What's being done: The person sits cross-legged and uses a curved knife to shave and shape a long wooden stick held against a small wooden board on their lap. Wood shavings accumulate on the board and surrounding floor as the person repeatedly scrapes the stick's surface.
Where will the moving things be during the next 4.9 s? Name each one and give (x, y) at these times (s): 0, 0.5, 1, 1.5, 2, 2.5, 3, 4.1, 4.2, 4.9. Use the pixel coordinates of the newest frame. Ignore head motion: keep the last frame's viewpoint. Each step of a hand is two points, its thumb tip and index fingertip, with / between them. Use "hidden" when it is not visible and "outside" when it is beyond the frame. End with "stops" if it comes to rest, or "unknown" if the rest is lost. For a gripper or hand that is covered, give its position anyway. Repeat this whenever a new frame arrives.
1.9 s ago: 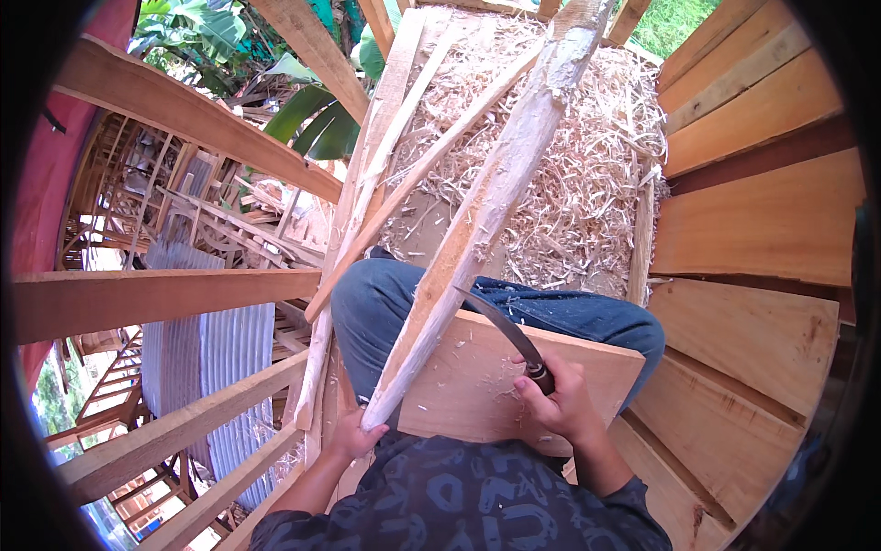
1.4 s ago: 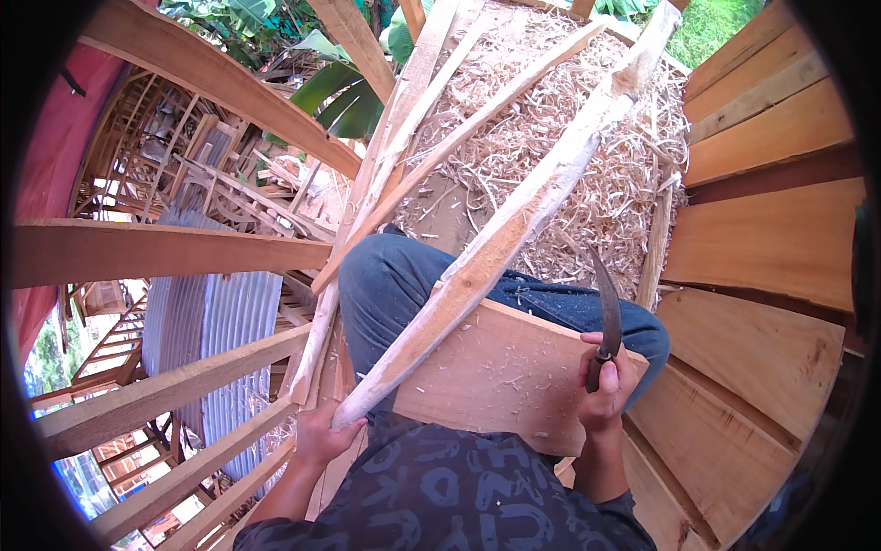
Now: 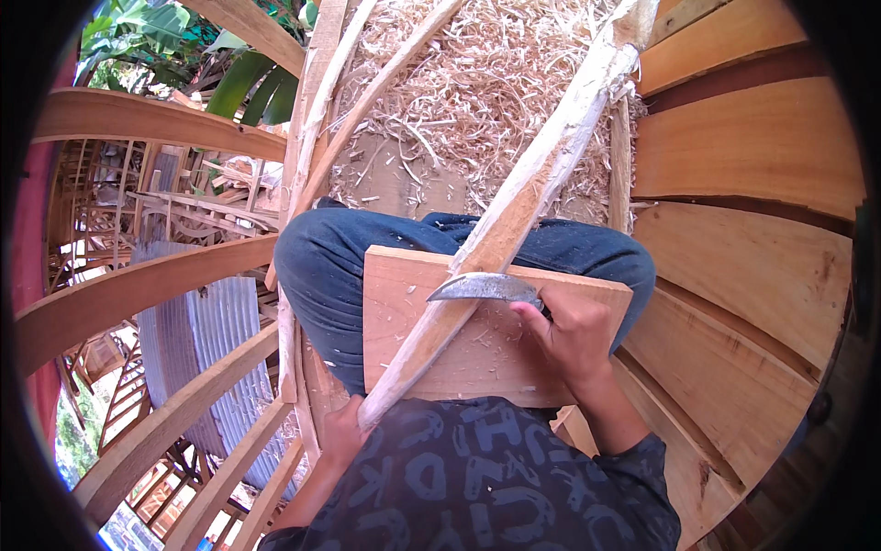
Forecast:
curved knife with dark handle: (507, 288) (543, 270) (578, 247) (538, 261) (529, 260) (528, 250) (506, 282) (505, 287) (575, 202) (521, 253)
long thick carved wooden stick: (523, 200) (524, 208) (520, 204) (520, 200) (527, 197) (531, 185) (545, 170) (549, 187) (545, 189) (539, 183)
right hand: (510, 314)/(547, 313) (539, 291)/(576, 298) (572, 271)/(605, 287) (538, 283)/(580, 295) (534, 280)/(580, 293) (535, 266)/(578, 274) (524, 279)/(567, 276) (535, 271)/(577, 270) (559, 243)/(595, 250) (546, 245)/(585, 248)

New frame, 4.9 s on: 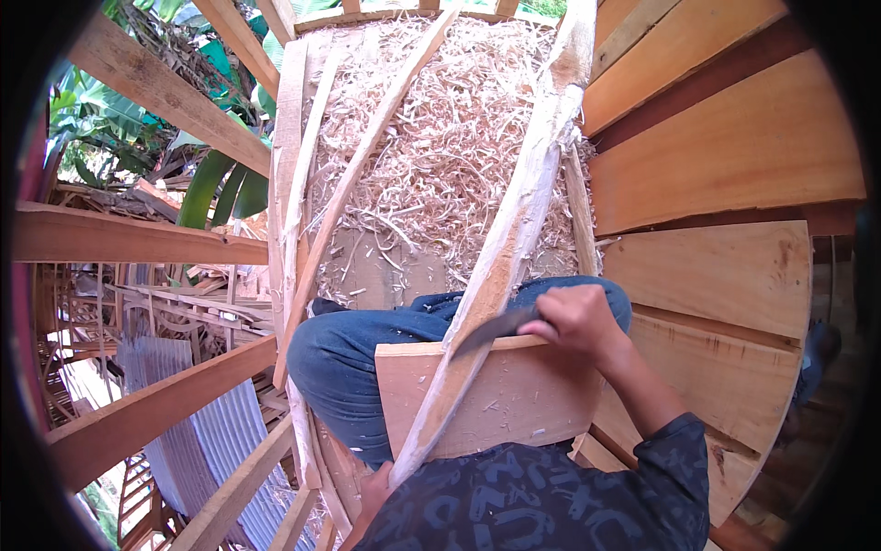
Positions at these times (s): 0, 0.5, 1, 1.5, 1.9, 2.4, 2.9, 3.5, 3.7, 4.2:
curved knife with dark handle: (509, 322) (502, 334) (508, 327) (513, 310) (517, 289) (542, 269) (576, 234) (616, 207) (533, 287) (555, 234)
right hand: (529, 311)/(563, 304) (518, 330)/(551, 316) (527, 316)/(560, 309) (528, 313)/(560, 307) (521, 309)/(551, 305) (552, 275)/(577, 285) (573, 259)/(592, 277) (611, 230)/(626, 257) (553, 287)/(590, 297) (552, 263)/(587, 275)

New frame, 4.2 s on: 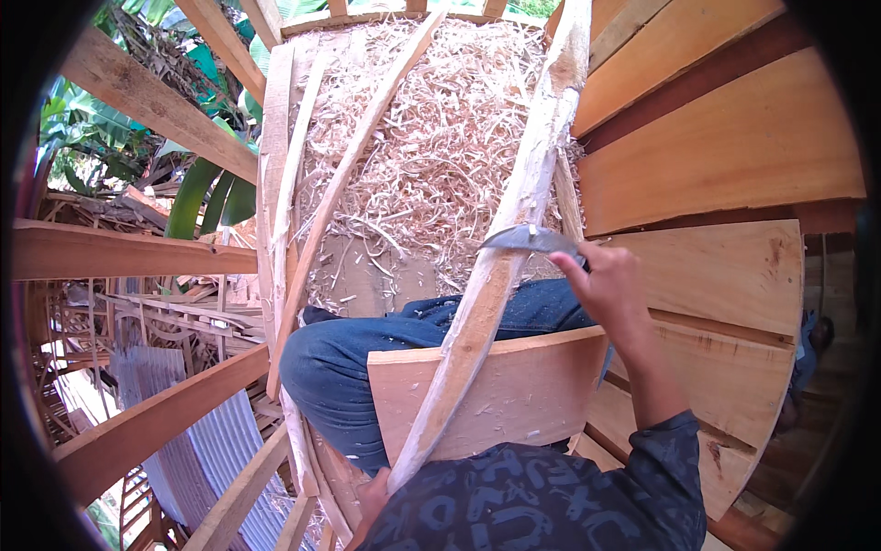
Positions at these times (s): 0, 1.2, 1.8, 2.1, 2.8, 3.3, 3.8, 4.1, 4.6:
curved knife with dark handle: (549, 241) (553, 228) (526, 289) (537, 300) (520, 303) (501, 324) (539, 316) (534, 318) (523, 319)
long thick carved wooden stick: (504, 248) (504, 242) (508, 252) (498, 257) (479, 252) (497, 251) (506, 255) (503, 254) (495, 253)
left hand: (410, 481)/(391, 480) (409, 479)/(391, 476) (396, 494)/(375, 490) (392, 494)/(371, 491) (394, 493)/(375, 489) (393, 493)/(374, 489) (389, 492)/(372, 488) stops
right hand: (547, 270)/(581, 281) (554, 250)/(582, 265) (557, 332)/(546, 338) (558, 346)/(546, 348) (537, 353)/(540, 328) (548, 348)/(542, 336) (555, 379)/(546, 366) (556, 373)/(547, 359) (531, 364)/(535, 352)

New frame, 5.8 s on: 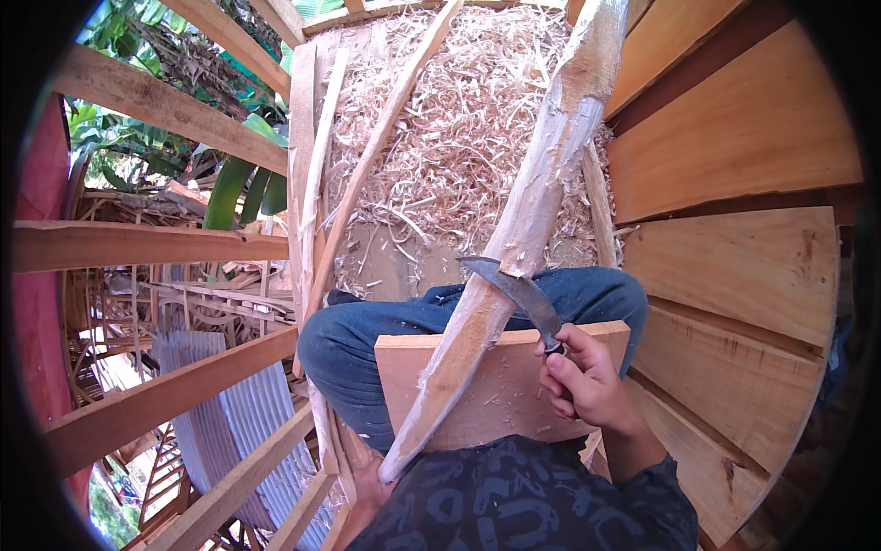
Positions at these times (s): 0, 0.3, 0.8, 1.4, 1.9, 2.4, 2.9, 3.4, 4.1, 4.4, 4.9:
curved knife with dark handle: (531, 300) (528, 301) (533, 295) (487, 351) (540, 292) (546, 285) (537, 285) (549, 281) (525, 316) (495, 353) (559, 278)
long thick carved wooden stick: (522, 234) (524, 235) (518, 234) (519, 236) (530, 235) (525, 232) (520, 231) (536, 237) (540, 237) (543, 234) (562, 231)
right hand: (549, 359)/(537, 355) (533, 362)/(535, 349) (537, 372)/(528, 365) (519, 382)/(515, 371) (545, 361)/(532, 358) (554, 347)/(545, 345) (548, 347)/(552, 333) (562, 343)/(554, 339) (542, 375)/(530, 373) (543, 368)/(529, 362) (563, 349)/(550, 348)

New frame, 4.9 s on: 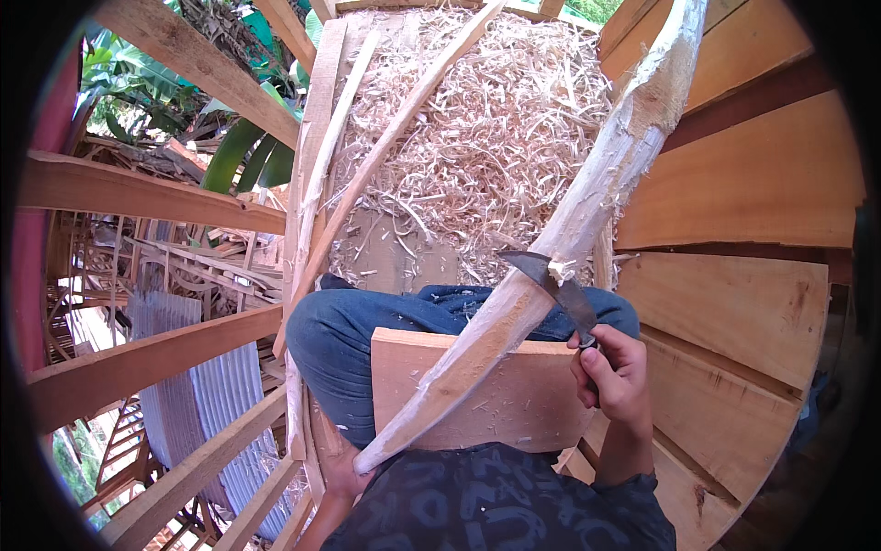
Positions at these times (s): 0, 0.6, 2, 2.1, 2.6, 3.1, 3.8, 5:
curved knife with dark handle: (569, 295) (702, 273) (506, 389) (581, 318) (722, 292) (505, 362) (554, 313) (547, 293)
long thick carved wooden stick: (563, 248) (597, 272) (575, 254) (573, 247) (572, 260) (533, 237) (537, 236) (520, 218)
right hand: (563, 364)/(550, 362) (642, 341)/(628, 339) (548, 411)/(544, 402) (577, 389)/(570, 377) (674, 362)/(665, 351) (538, 404)/(528, 393) (561, 383)/(561, 368) (555, 356)/(561, 338)

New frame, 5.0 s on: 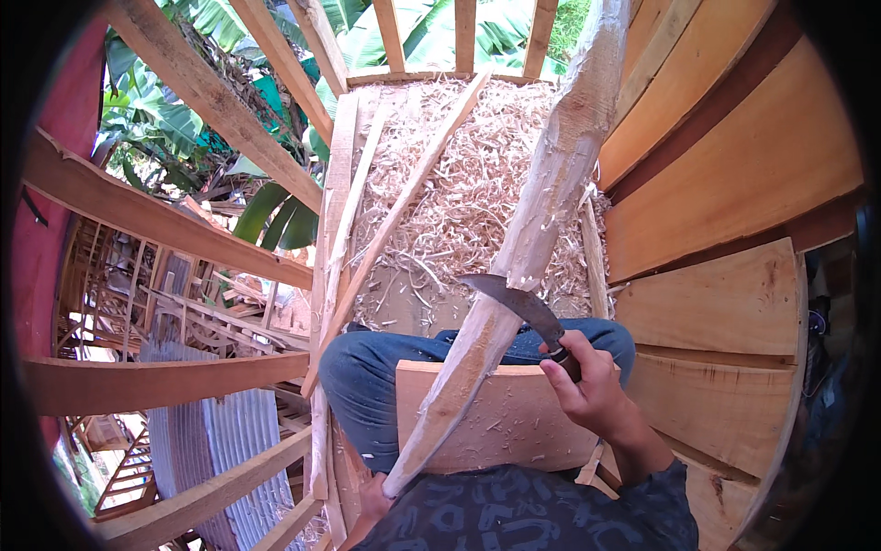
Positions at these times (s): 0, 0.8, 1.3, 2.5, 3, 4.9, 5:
curved knife with dark handle: (534, 311) (543, 301) (519, 342) (564, 277) (553, 299) (491, 367) (548, 281)
long thick carved wooden stick: (519, 267) (548, 257) (565, 261) (536, 261) (538, 270) hidden hidden
right hand: (547, 362)/(550, 346) (547, 352)/(553, 337) (546, 384)/(539, 378) (587, 327)/(579, 323) (565, 360)/(553, 354) (525, 380)/(519, 365) (547, 356)/(536, 345)

